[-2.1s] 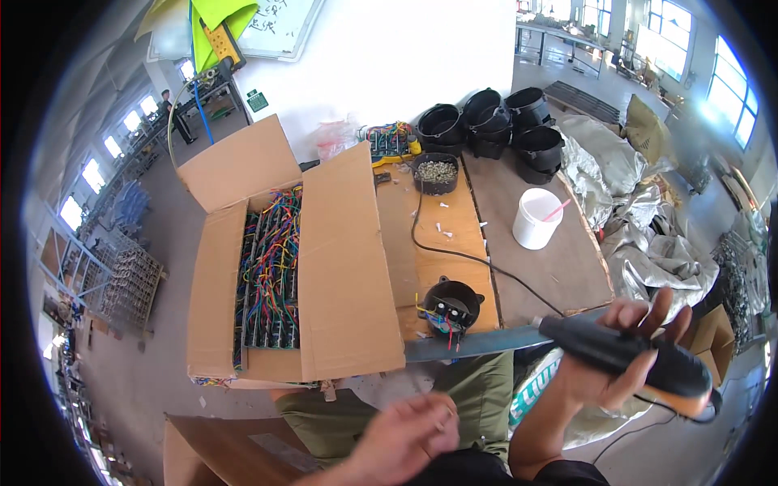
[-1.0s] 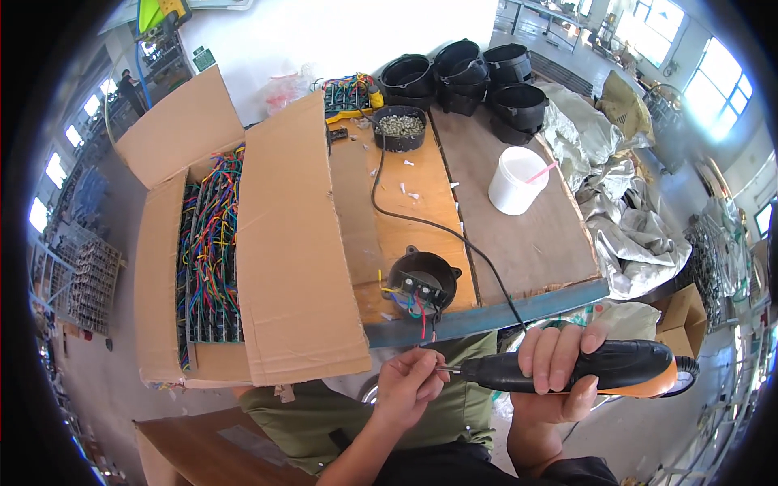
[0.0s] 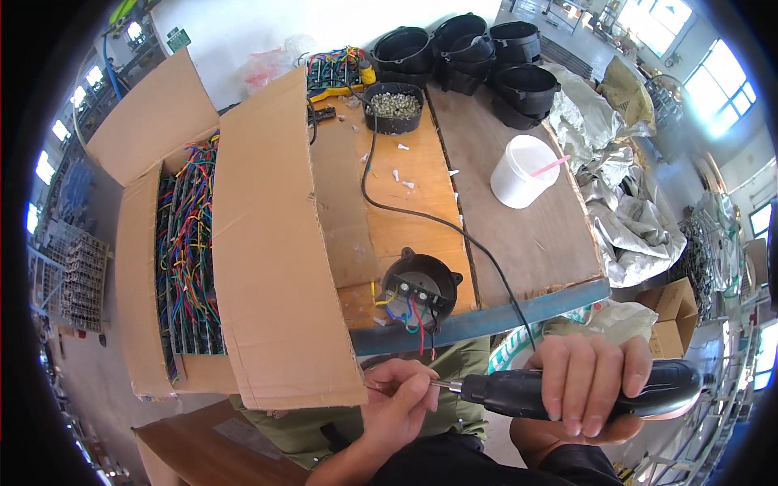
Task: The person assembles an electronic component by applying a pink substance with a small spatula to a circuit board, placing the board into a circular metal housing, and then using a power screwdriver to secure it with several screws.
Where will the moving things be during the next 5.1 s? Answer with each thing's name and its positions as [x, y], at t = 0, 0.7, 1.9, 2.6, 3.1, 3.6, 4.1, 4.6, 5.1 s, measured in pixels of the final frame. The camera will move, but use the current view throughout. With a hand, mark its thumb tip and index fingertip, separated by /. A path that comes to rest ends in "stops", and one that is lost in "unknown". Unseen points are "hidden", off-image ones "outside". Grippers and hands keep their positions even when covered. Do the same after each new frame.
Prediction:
black and orange power screwdriver: [583, 391] [500, 260] [483, 248] [474, 248] [465, 228] [477, 225] [472, 213] [481, 219] [470, 247]
round black metal housing: [421, 287] [411, 286] [414, 290] [406, 310] [409, 314] [402, 317] [400, 307] [395, 318] [396, 306]
circuit board with colored wires: [415, 293] [410, 293] [410, 299] [407, 319] [406, 313] [398, 322] [401, 317] [401, 329] [400, 320]
left hand: [415, 375]/[430, 369] [450, 355]/[375, 298] [449, 338]/[386, 295] [453, 337]/[388, 292] [447, 335]/[383, 292] [447, 338]/[377, 295] [441, 353]/[411, 336] [428, 353]/[421, 345] [420, 341]/[422, 333]
right hand: [633, 428]/[639, 379] [418, 298]/[430, 245] [418, 271]/[426, 235] [378, 278]/[390, 241] [382, 261]/[388, 232] [385, 256]/[390, 229] [389, 256]/[394, 228] [385, 258]/[389, 230] [385, 268]/[385, 238]

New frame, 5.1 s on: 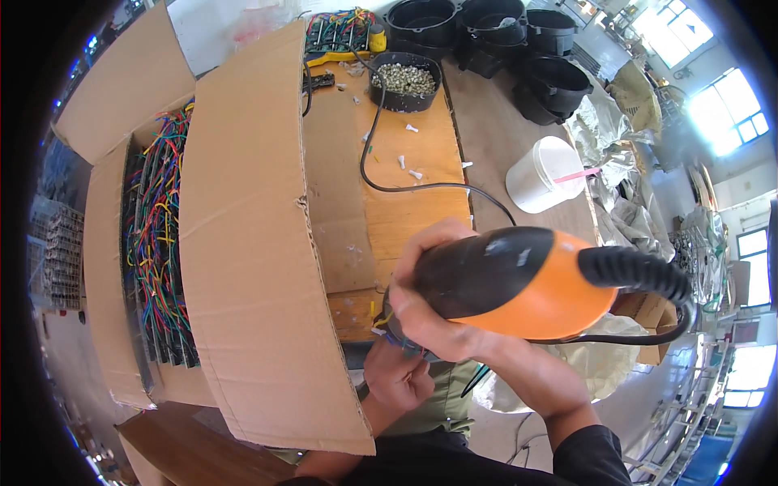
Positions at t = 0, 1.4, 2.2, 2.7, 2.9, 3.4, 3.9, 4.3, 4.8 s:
black and orange power screwdriver: [504, 282] [485, 331] [595, 379] [595, 391] [593, 402] [598, 408] [597, 407] [610, 359] [579, 347]
round black metal housing: [395, 318] hidden [432, 295] stops
circuit board with colored wires: [399, 334] hidden [425, 299] stops
small metal screw: hidden hidden hidden [439, 389] [440, 397] [446, 403] [452, 404] [474, 340] hidden
left hand: [419, 357]/[420, 346] [451, 328]/[402, 298] [435, 396]/[453, 393] [423, 381]/[437, 381] [425, 386]/[441, 391] [429, 400]/[448, 397] [439, 405]/[452, 397] [424, 377]/[404, 367] [416, 316]/[409, 311]
right hand: [395, 294]/[401, 261] [394, 348]/[394, 319] [597, 415]/[612, 379] [605, 416]/[617, 381] [607, 424]/[618, 388] [622, 429]/[631, 397] [626, 431]/[637, 397] [629, 383]/[639, 339] [519, 356]/[546, 314]

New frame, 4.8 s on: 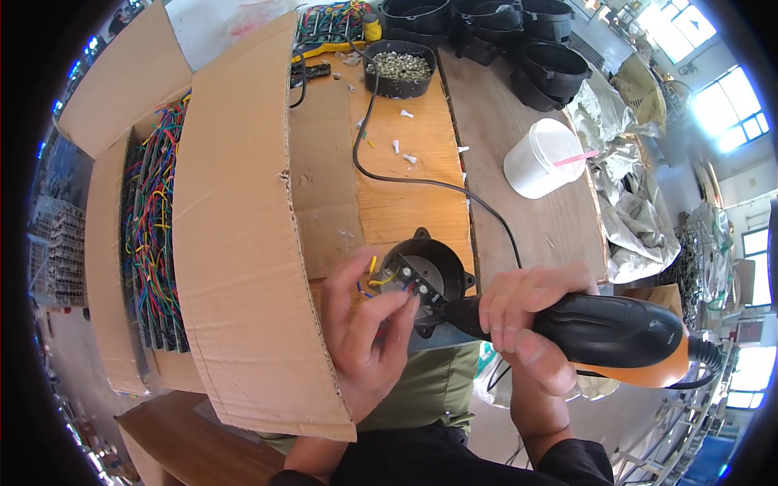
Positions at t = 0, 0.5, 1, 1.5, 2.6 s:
black and orange power screwdriver: [577, 330] [548, 328] [551, 311] [541, 309] [584, 277]
round black metal housing: [424, 277] [424, 278] [423, 282] [415, 287] [447, 279]
circuit board with colored wires: [415, 282] [415, 283] [418, 282] [416, 283] [443, 284]
left hand: [406, 300]/[398, 294] [409, 295]/[394, 288] [441, 332]/[391, 286] [435, 324]/[386, 287] [467, 322]/[422, 267]
right hand: [511, 340]/[540, 293] [450, 324]/[468, 292] [446, 305]/[467, 276] [437, 316]/[451, 275] [478, 277]/[495, 227]

